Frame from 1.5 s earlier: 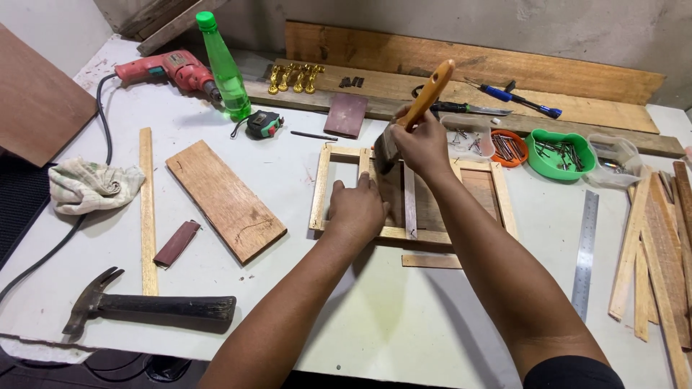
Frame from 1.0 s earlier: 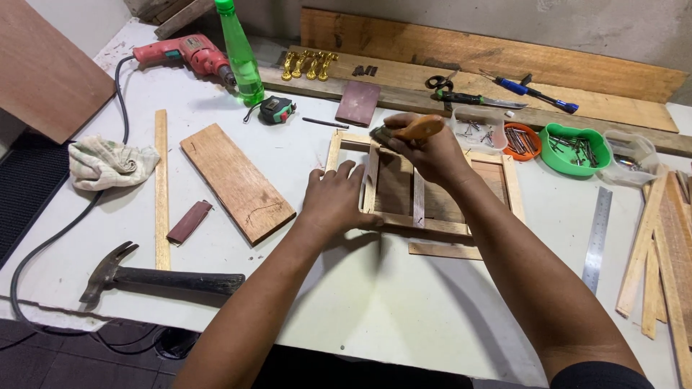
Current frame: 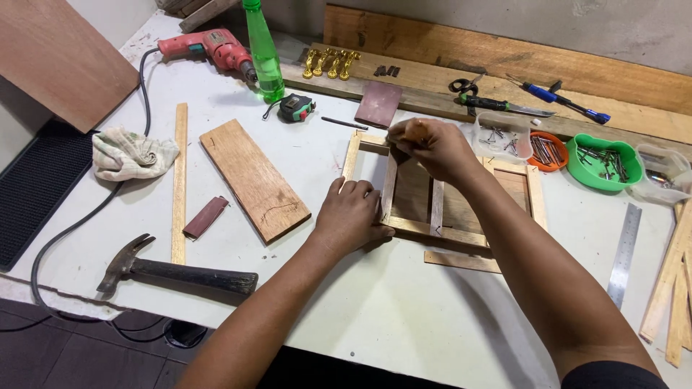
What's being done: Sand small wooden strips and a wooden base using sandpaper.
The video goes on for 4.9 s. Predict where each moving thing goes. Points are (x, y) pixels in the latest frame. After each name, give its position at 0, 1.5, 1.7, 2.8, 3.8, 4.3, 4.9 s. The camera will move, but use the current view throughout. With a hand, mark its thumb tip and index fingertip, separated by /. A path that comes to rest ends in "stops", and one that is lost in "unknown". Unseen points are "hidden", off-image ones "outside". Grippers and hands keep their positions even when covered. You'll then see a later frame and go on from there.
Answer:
paintbrush with orange wooden handle: (409, 138) (361, 138) (366, 139) (372, 155) (479, 174) (534, 203) (552, 211)
left hand: (391, 237)/(371, 201) (398, 232)/(398, 225) (404, 235)/(400, 225) (399, 230)/(402, 221) (426, 231)/(414, 223) (422, 229)/(413, 228) (479, 229)/(476, 209)
right hand: (397, 146)/(406, 142) (351, 157)/(347, 144) (355, 145)/(348, 127) (359, 173)/(351, 159) (460, 188)/(452, 172) (501, 214)/(513, 204) (517, 217)/(539, 184)

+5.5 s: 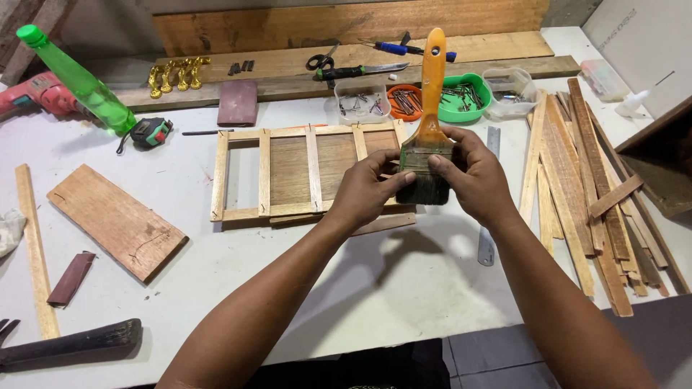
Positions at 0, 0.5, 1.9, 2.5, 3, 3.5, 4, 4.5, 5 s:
paintbrush with orange wooden handle: (429, 128) (331, 89) (310, 103) (308, 90) stops
ladder-shaped wooden frame: (314, 170) (314, 170) (314, 170) (319, 177) (319, 182) (317, 184) (315, 184) (316, 187) (279, 174)
left hand: (411, 176)/(408, 155) (318, 116)/(306, 89) (294, 122)/(276, 100) (286, 188)/(268, 175) (284, 192)/(272, 179) (283, 198)/(270, 186) (273, 183)/(253, 168) (236, 194)/(222, 177) (191, 184)/(171, 168)
right hand: (433, 160)/(438, 130) (328, 98)/(337, 78) (312, 114)/(315, 94) (362, 179)/(371, 153) (365, 178)/(374, 152) (360, 177)/(371, 156) (379, 155)/(389, 139) (406, 168)/(411, 150) (380, 151)/(382, 131)

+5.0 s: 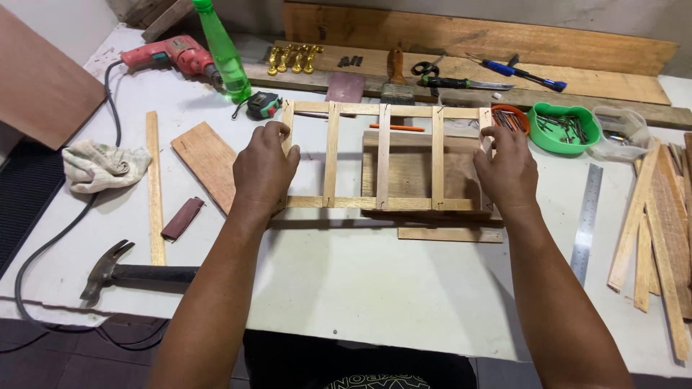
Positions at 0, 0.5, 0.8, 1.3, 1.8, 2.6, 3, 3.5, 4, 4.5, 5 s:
ladder-shaped wooden frame: (384, 156) (307, 139) (260, 137) (161, 137) (15, 168) outside outside outside outside stops
left hand: (297, 151)/(282, 132) (215, 157)/(195, 134) (170, 163)/(143, 140) (75, 181)/(30, 165) outside outside outside outside outside (29, 207)/outside (222, 178)/(183, 138)
right hand: (478, 153)/(485, 133) (406, 128)/(410, 104) (367, 119)/(366, 95) (270, 105)/(270, 87) (143, 110)/(134, 90) (7, 109)/outside (32, 116)/(13, 103) (36, 120)/(21, 105) (42, 122)/(22, 106) (72, 141)/(51, 123) (225, 162)/(215, 136)

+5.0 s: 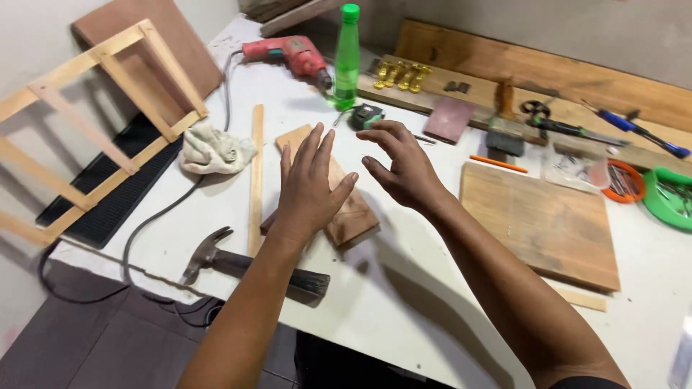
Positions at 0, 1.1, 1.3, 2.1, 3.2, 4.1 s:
wide wooden base board: (537, 224) (561, 225) (566, 226) (573, 231) (563, 229) (563, 229)
left hand: (355, 176)/(329, 131) (490, 241)/(470, 196) (497, 241)/(474, 201) (504, 246)/(480, 210) (539, 285)/(537, 271) (544, 295)/(538, 284)
right hand: (363, 162)/(360, 136) (587, 259)/(604, 238) (588, 265)/(601, 240) (604, 262)/(612, 242) (596, 304)/(603, 290) (600, 312)/(603, 302)

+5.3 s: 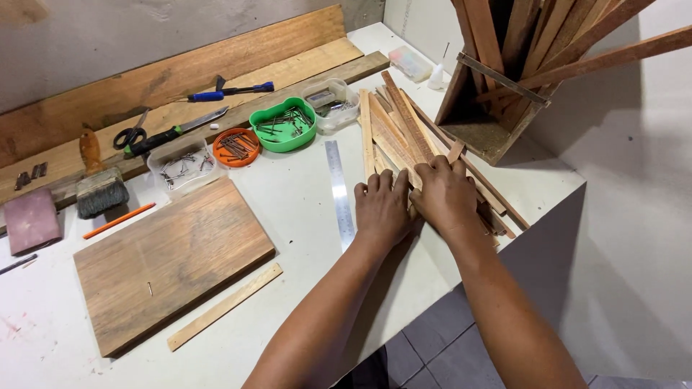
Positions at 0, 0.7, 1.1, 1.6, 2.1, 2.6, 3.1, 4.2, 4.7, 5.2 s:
long pale wooden strip: hidden hidden hidden (399, 167) (401, 160) (389, 148) (396, 144) (412, 158) (410, 170) (412, 172)
bunch of wooden strips: (422, 157) (419, 157) (418, 161) (422, 161) (418, 160) (422, 165) (422, 165) (409, 169) (406, 171) (401, 167)
left hand: (413, 204)/(401, 171) (406, 191)/(394, 162) (408, 189)/(399, 170) (418, 216)/(397, 180) (405, 193)/(388, 168) (399, 187)/(391, 170) (399, 191)/(391, 169) (401, 185)/(393, 170) (387, 189)/(375, 168) (396, 200)/(387, 177)
right hand: (418, 195)/(419, 168) (420, 176)/(431, 170) (426, 167)/(430, 164) (405, 186)/(421, 171) (410, 167)/(417, 159) (392, 163)/(397, 159) (401, 162)/(399, 155) (407, 173)/(419, 140) (415, 170)/(410, 156) (403, 174)/(423, 151)

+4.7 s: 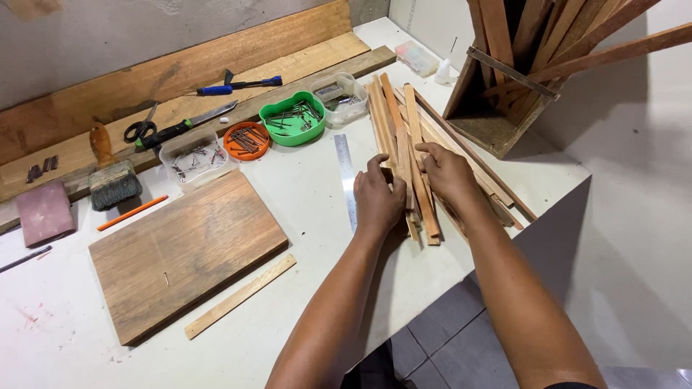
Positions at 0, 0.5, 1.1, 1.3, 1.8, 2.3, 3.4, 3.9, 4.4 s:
long pale wooden strip: (419, 160) (421, 163) (415, 149) (416, 149) (415, 148) (393, 147) (227, 183) (106, 260) outside
left hand: (398, 178)/(385, 157) (407, 188)/(397, 166) (419, 180)/(411, 175) (416, 181)/(411, 174) (413, 180)/(408, 167) (412, 178)/(400, 153) (234, 205)/(227, 190) (108, 288)/(102, 274) outside
right hand: (425, 159)/(419, 146) (412, 165)/(431, 141) (417, 147)/(415, 146) (417, 148)/(418, 146) (416, 151)/(418, 141) (410, 154)/(405, 144) (245, 210)/(234, 188) (127, 287)/(118, 264) outside

